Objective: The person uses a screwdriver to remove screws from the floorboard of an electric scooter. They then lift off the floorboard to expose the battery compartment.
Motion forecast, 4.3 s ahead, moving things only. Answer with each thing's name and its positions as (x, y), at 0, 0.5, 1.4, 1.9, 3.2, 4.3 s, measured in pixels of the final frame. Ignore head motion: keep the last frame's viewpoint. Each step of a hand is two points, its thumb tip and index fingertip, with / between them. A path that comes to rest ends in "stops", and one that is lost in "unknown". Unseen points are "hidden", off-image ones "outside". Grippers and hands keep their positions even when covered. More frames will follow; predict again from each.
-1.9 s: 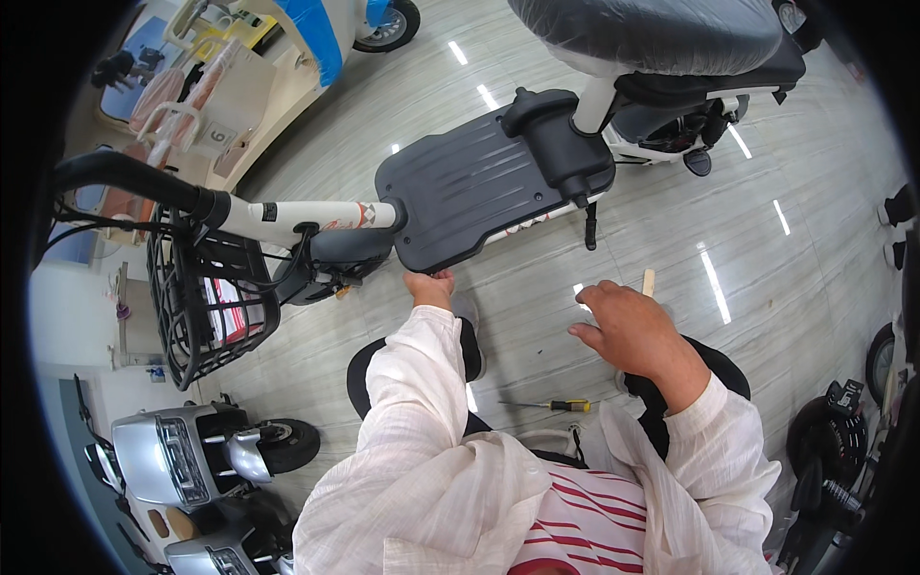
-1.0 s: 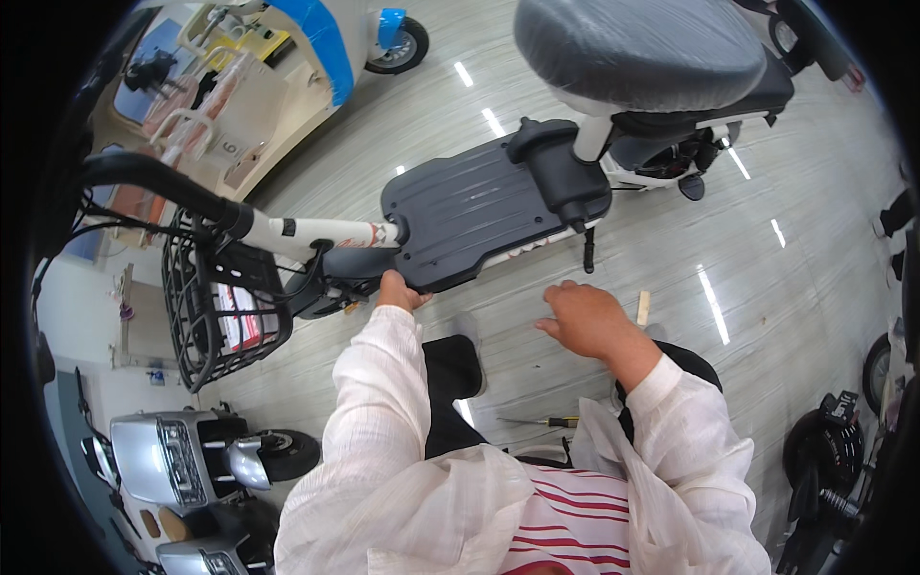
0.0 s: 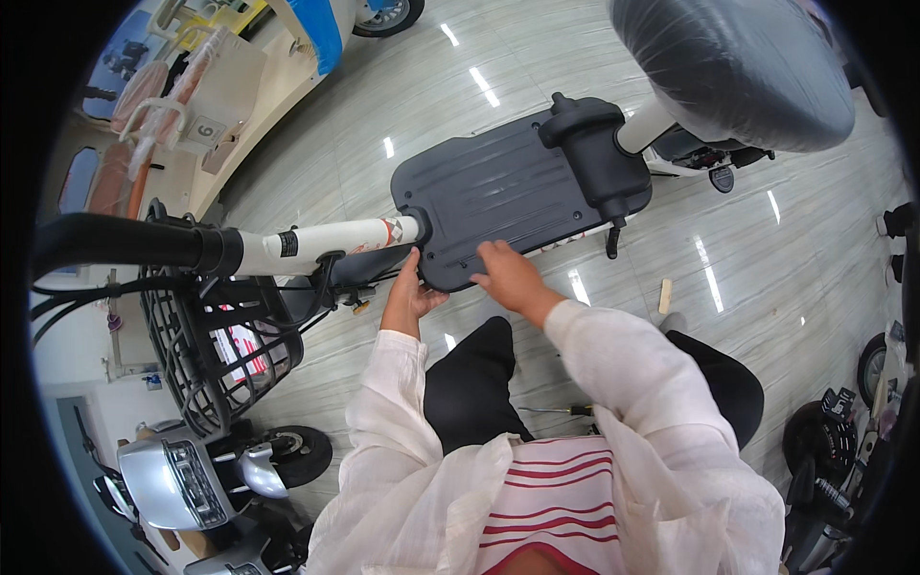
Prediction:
dark gray plastic scooter floorboard: (512, 188) (512, 188) (517, 195) (516, 196) (624, 333) (744, 296)
left hand: (415, 246)/(431, 266) (411, 252)/(429, 271) (417, 249)/(424, 261) (418, 242)/(426, 247) (490, 395)/(458, 383) (704, 265)/(692, 253)
right hand: (478, 279)/(488, 259) (469, 264)/(470, 260) (648, 181)/(636, 203) (636, 168)/(636, 189) (759, 296)/(739, 325) (774, 377)/(758, 377)

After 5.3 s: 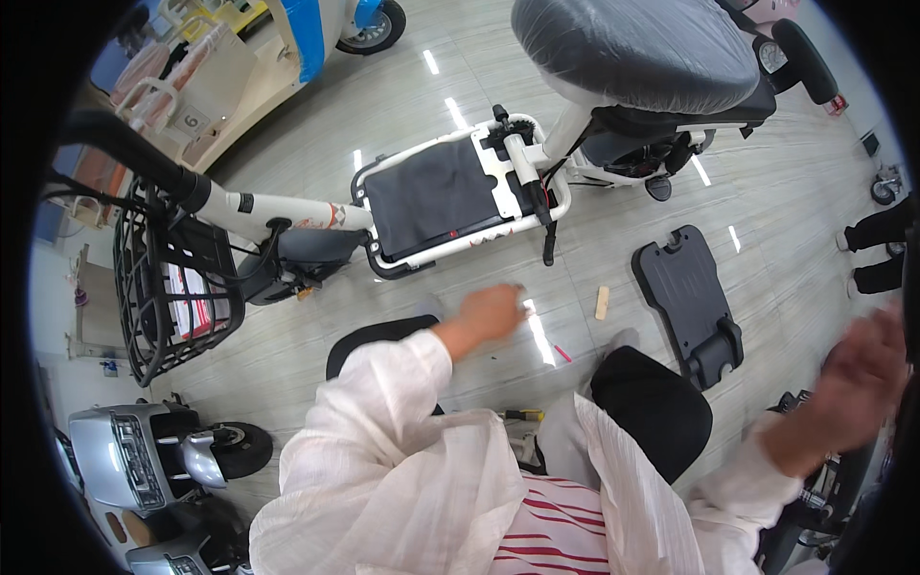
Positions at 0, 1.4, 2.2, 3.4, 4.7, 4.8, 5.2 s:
black rubber mat: (428, 198) (537, 356) (467, 340) (470, 350) stops
left hand: (527, 310)/(515, 291) (481, 347)/(494, 346) (511, 363)/(513, 361) (512, 376)/(514, 374) stops
right hand: (865, 321)/(854, 263) (534, 291)/(538, 279) (544, 362)/(549, 359) (546, 380)/(547, 378) (541, 382)/(545, 382) stops

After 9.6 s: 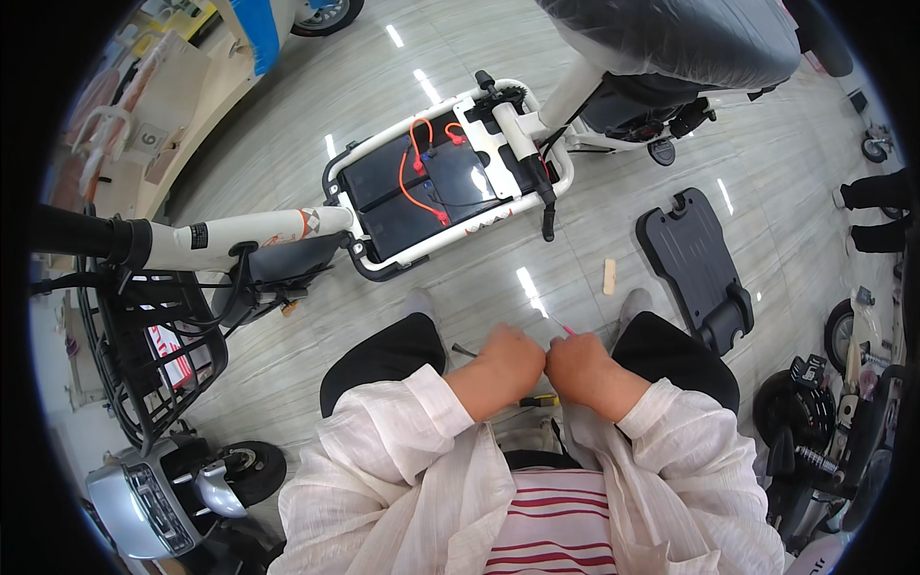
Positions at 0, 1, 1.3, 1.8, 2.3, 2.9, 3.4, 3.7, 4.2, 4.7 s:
black rubber mat: (473, 354) (540, 279) (543, 293) (555, 293) stops
left hand: (519, 371)/(518, 371) (395, 201)/(391, 193) (392, 200)/(387, 194) (316, 161)/(329, 152) (344, 156)/(361, 149) (364, 157)/(378, 152) (364, 161)/(380, 158) (364, 161)/(379, 159) (374, 165)/(389, 162) (379, 166)/(395, 163)
right hand: (561, 373)/(562, 371) (553, 299)/(548, 291) (560, 316)/(559, 310) (535, 292)/(521, 290) (554, 283)/(538, 268) (579, 257)/(562, 260) (545, 302)/(526, 301) (542, 312)/(524, 311) (538, 317)/(517, 319) (538, 319)/(517, 321)

